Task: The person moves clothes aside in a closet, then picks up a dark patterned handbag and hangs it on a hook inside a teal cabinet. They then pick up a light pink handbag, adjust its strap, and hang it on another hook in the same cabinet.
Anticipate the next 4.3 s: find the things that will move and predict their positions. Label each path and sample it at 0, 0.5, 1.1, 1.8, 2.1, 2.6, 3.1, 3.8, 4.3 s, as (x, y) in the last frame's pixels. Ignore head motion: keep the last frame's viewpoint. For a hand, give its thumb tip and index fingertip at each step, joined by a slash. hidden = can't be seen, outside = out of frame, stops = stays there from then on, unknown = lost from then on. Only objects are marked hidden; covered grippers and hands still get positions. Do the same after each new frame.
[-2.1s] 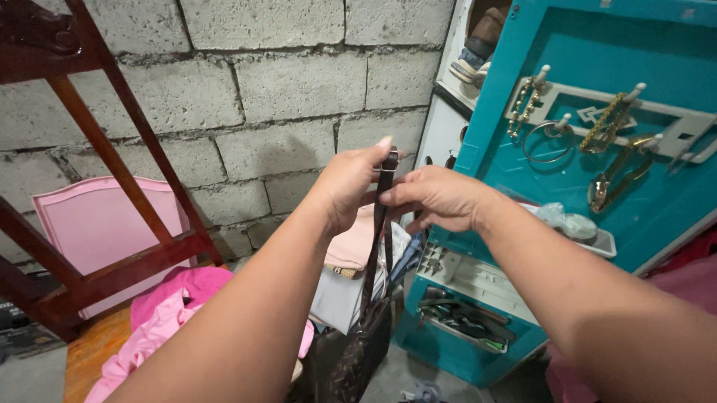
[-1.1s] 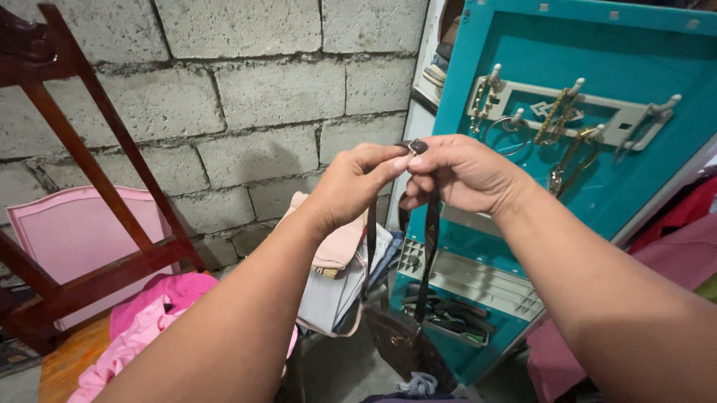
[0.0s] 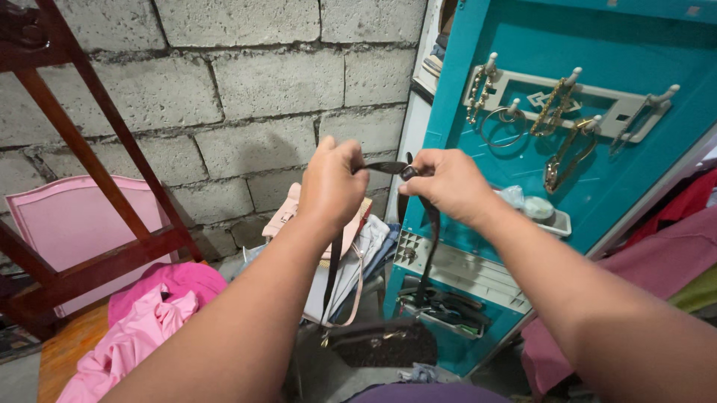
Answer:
dark patterned handbag: (383, 345) (394, 330) (385, 346) (390, 346) (384, 364) (394, 382) (418, 371) (413, 399) (405, 368)
left hand: (363, 175)/(356, 168) (347, 167)/(346, 158) (386, 195)/(379, 193) (360, 180)/(361, 180) (388, 174)/(374, 180) (387, 190)/(373, 187) (338, 202)/(343, 194) (440, 203)/(429, 200) (425, 215)/(415, 212)
right hand: (406, 190)/(411, 184) (453, 166)/(458, 161) (461, 177)/(458, 170) (451, 200)/(456, 192) (445, 224)/(451, 217) (456, 208)/(480, 206) (490, 194)/(490, 189) (453, 219)/(453, 216) (468, 217)/(476, 212)

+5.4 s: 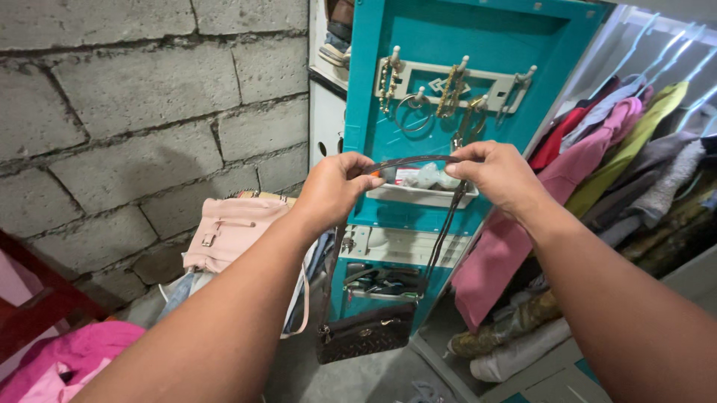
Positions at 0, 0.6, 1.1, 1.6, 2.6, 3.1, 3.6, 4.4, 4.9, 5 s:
dark patterned handbag: (365, 334) (395, 306) (409, 291) (415, 282) (419, 264) (420, 258) (418, 261) (419, 269) (422, 261) (423, 260)
left hand: (380, 183)/(375, 174) (386, 156)/(402, 156) (410, 143)/(421, 132) (417, 135)/(422, 120) (429, 101)/(433, 71) (431, 84)/(437, 52) (430, 91)/(432, 69) (434, 99)/(433, 86) (424, 103)/(416, 76) (425, 107)/(419, 80)
right hand: (452, 171)/(450, 164) (479, 139)/(481, 136) (488, 129)/(494, 125) (490, 122)/(496, 118) (501, 81)/(507, 75) (505, 61)/(511, 58) (489, 70)/(499, 65) (492, 90)/(499, 87) (508, 84)/(505, 76) (515, 87)/(511, 80)

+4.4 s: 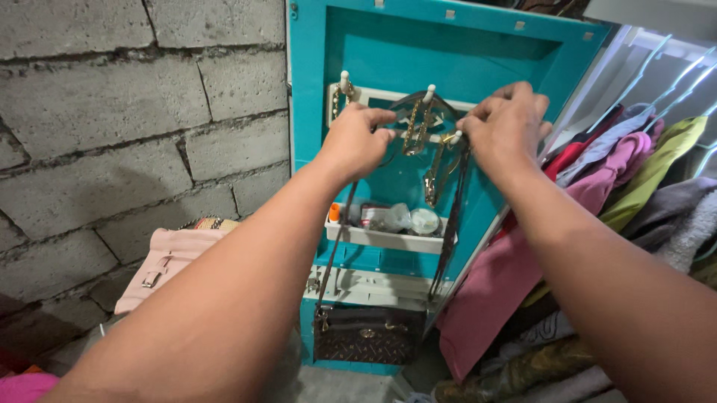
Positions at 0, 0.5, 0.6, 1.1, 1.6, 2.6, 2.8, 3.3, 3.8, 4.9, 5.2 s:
left hand: (390, 134)/(391, 118) (379, 139)/(371, 107) (379, 143)/(374, 112) (379, 149)/(368, 125) (384, 165)/(369, 143) (386, 154)/(377, 93) (388, 151)/(387, 95) (391, 160)/(393, 100) (383, 146)/(375, 88) (356, 151)/(350, 108) (347, 159)/(339, 112)
right hand: (459, 124)/(469, 121) (477, 119)/(474, 109) (484, 123)/(479, 115) (468, 156)/(475, 151) (453, 160)/(466, 155) (457, 134)/(464, 110) (461, 133)/(462, 106) (455, 129)/(445, 104) (455, 128)/(450, 94) (470, 134)/(467, 111) (457, 140)/(453, 119)

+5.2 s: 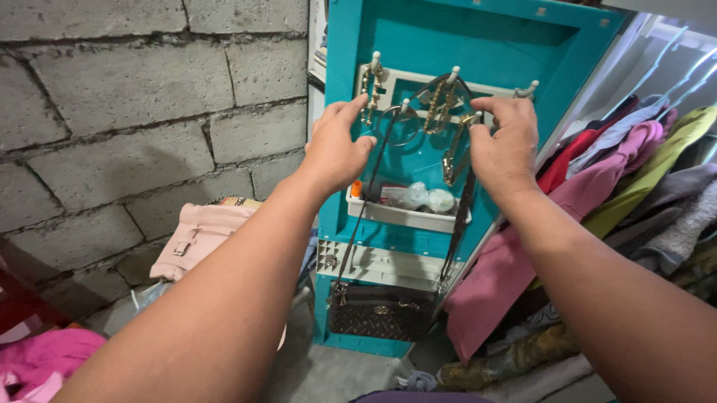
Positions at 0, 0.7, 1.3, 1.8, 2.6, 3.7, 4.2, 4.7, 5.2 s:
left hand: (370, 143)/(364, 97) (351, 163)/(321, 97) (311, 181)/(276, 113) (289, 183)/(249, 119) (270, 179)/(227, 118) (245, 191)/(204, 150) (229, 200)/(185, 161) (204, 195)/(167, 159) (192, 194)/(164, 165)
right hand: (478, 128)/(475, 106) (409, 151)/(419, 111) (360, 174)/(367, 132) (331, 180)/(334, 138) (307, 167)/(310, 124) (276, 187)/(273, 155) (261, 195)/(255, 164) (239, 189)/(233, 158) (226, 190)/(222, 162)

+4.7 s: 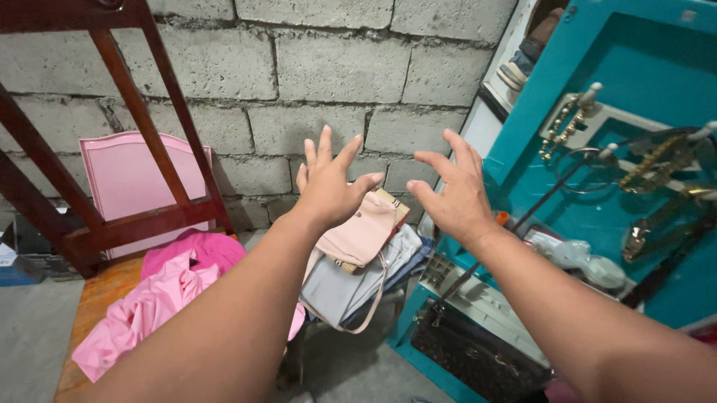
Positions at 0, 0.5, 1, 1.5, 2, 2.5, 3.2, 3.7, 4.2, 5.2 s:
light pink handbag: (358, 229) (358, 229) (358, 229) (358, 229) (358, 229) (358, 229) (358, 229) (361, 225) (355, 213) (359, 229)
left hand: (379, 182)/(358, 141) (362, 177)/(348, 143) (342, 184)/(330, 154) (334, 192)/(324, 158) (329, 212)/(322, 177) (328, 224)/(320, 190) (324, 224)/(320, 190) (318, 220)/(313, 185) (318, 215)/(310, 179) (325, 215)/(320, 166)
right hand: (412, 188)/(418, 158) (394, 183)/(399, 156) (382, 192)/(380, 174) (365, 207)/(365, 186) (363, 235)/(364, 210) (361, 258)/(359, 241) (347, 275)/(350, 246) (357, 263)/(356, 246) (356, 233)/(355, 224) (364, 187)/(368, 187)

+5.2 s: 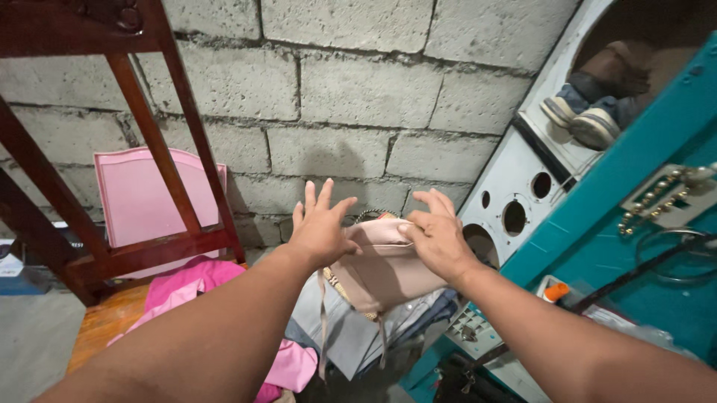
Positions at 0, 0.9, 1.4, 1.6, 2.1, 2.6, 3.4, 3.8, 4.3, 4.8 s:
light pink handbag: (387, 263) (375, 268) (402, 273) (403, 269) (397, 264) (397, 259) (394, 255) (402, 264) (386, 246) (391, 250)
left hand: (357, 257)/(353, 200) (342, 245)/(335, 231) (359, 241)/(353, 213) (373, 233)/(371, 215) (384, 216)/(380, 189) (385, 207)/(372, 198) (381, 203)/(376, 193) (410, 228)/(411, 190) (369, 196)/(359, 183) (353, 208)/(346, 178)
right hand: (404, 229)/(408, 228) (424, 263)/(423, 231) (413, 227)/(414, 219) (415, 216)/(416, 211) (416, 218)/(408, 205) (415, 213)/(410, 203) (414, 207)/(418, 202) (412, 212)/(414, 199) (434, 242)/(442, 229) (452, 214)/(459, 207)

